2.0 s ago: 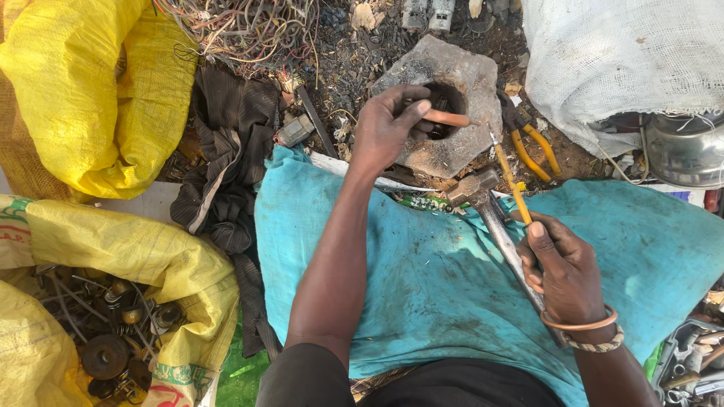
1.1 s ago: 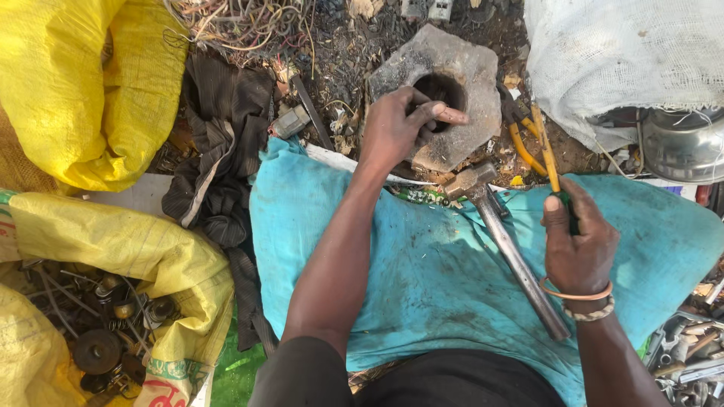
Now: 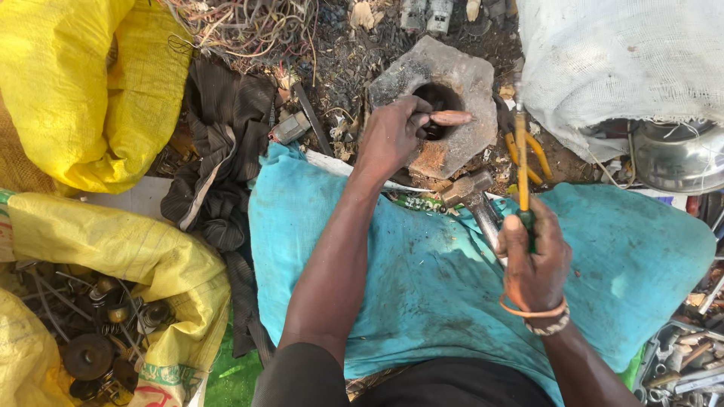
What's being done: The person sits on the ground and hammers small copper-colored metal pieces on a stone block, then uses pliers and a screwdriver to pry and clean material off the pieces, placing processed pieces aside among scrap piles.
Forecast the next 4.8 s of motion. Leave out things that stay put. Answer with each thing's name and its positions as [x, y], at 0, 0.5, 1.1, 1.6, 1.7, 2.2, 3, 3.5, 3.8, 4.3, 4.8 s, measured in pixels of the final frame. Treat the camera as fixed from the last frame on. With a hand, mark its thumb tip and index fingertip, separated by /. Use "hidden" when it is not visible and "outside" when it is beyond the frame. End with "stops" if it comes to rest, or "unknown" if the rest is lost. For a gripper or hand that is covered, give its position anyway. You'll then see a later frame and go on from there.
small copper tube piece: [448, 118] [453, 97] [456, 97] [448, 99] [453, 96] [451, 100] [467, 117] [473, 112] [473, 111] [473, 111] [419, 107]
yellow screwdriver with green handle: [523, 181] [599, 167] [591, 172] [582, 166] [582, 167] [576, 168] [529, 103] [543, 97] [559, 105] [550, 107] [487, 172]
left hand: [423, 113]/[426, 104] [423, 103]/[424, 96] [424, 98]/[421, 97] [424, 97]/[421, 96] [424, 97]/[420, 98] [427, 98]/[420, 99] [441, 85]/[444, 97] [445, 91]/[463, 86] [440, 91]/[464, 82] [442, 95]/[469, 83] [398, 66]/[427, 75]
right hand: [514, 220]/[523, 199] [575, 210]/[580, 193] [573, 202]/[580, 189] [562, 197]/[572, 187] [561, 197]/[571, 188] [557, 198]/[569, 188] [483, 137]/[503, 138] [489, 136]/[512, 136] [487, 142]/[520, 145] [483, 144]/[511, 147] [486, 212]/[493, 182]

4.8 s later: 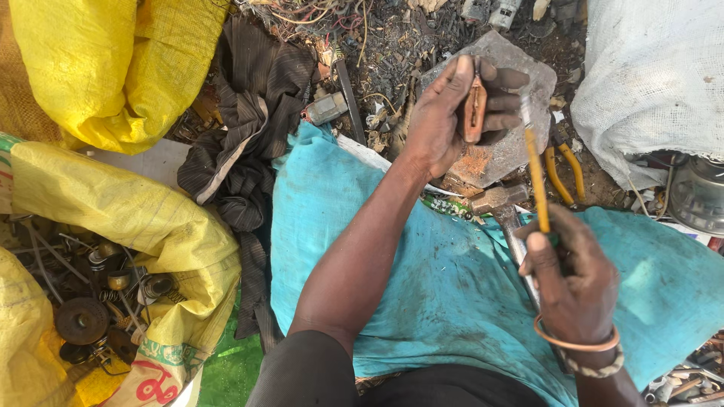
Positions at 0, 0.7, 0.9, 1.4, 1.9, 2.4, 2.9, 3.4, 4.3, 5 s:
small copper tube piece: [475, 111] [480, 115] [468, 115] [464, 118] [459, 121] [459, 129] [469, 138] [500, 99] [501, 129] [515, 122]
yellow screwdriver with green handle: [539, 192] [523, 201] [506, 209] [490, 212] [501, 201] [495, 208] [484, 215] [512, 193] [528, 205] [539, 199]
left hand: [462, 63]/[492, 78] [473, 74]/[494, 93] [468, 67]/[480, 104] [455, 62]/[476, 100] [447, 67]/[466, 113] [457, 69]/[460, 121] [465, 76]/[472, 130] [487, 100]/[509, 115] [502, 155]/[510, 143] [523, 153]/[524, 98]
right hand: [531, 235]/[542, 203] [523, 240]/[542, 212] [507, 244]/[522, 216] [503, 243]/[483, 229] [500, 234]/[514, 206] [502, 238]/[492, 225] [501, 244]/[477, 245] [508, 226]/[510, 211] [546, 233]/[525, 243] [553, 235]/[531, 234]

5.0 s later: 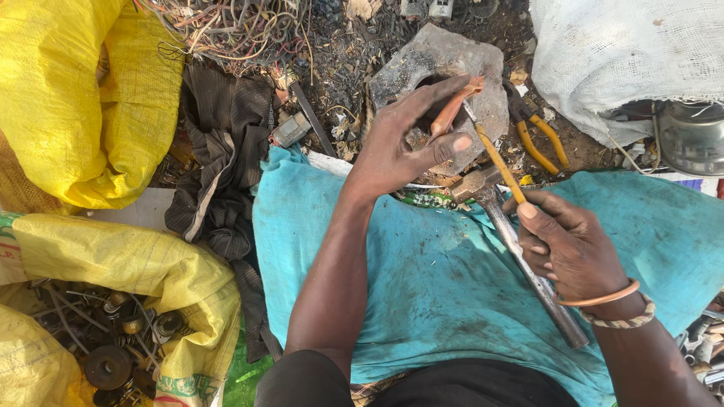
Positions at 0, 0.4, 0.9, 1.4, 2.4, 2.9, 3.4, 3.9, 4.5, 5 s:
small copper tube piece: [452, 109] [408, 120] [395, 111] [384, 102] [394, 101] [419, 100] [442, 99] [429, 113] [433, 96] [427, 109]
yellow screwdriver with green handle: [507, 176] [469, 194] [451, 183] [436, 178] [474, 168] [528, 191] [521, 108] hidden hidden hidden
left hand: [466, 137]/[457, 84] [377, 80]/[410, 92] [385, 71]/[403, 89] [349, 72]/[373, 89] [374, 71]/[402, 84] [422, 82]/[415, 76] [419, 91]/[419, 76] [348, 49]/[341, 29] [316, 51]/[319, 41] [319, 50]/[322, 40]
right hand: [526, 210]/[507, 212] [494, 223]/[471, 233] [452, 207]/[453, 208] [436, 198]/[444, 181] [485, 203]/[496, 171] [532, 224]/[546, 200] [516, 142]/[524, 125] [453, 108]/[450, 105] [459, 113]/[460, 101] [454, 116]/[455, 108]

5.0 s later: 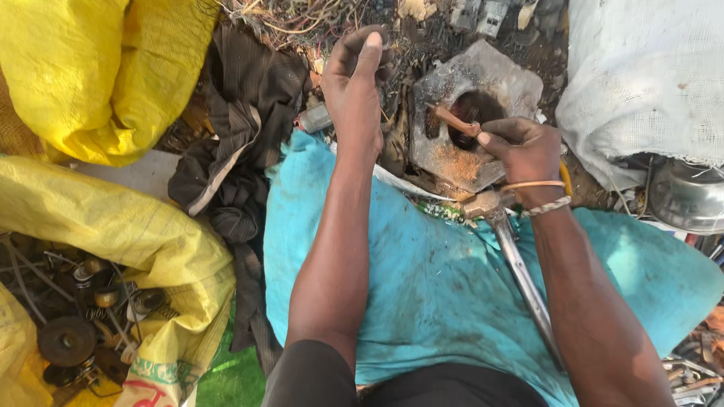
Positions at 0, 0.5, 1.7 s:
small copper tube piece: [457, 122] [458, 113] [504, 134]
left hand: [373, 42]/[376, 33] [437, 92]/[428, 80] [416, 43]/[418, 43]
right hand: [483, 135]/[484, 127] [484, 129]/[484, 124] [510, 138]/[538, 90]

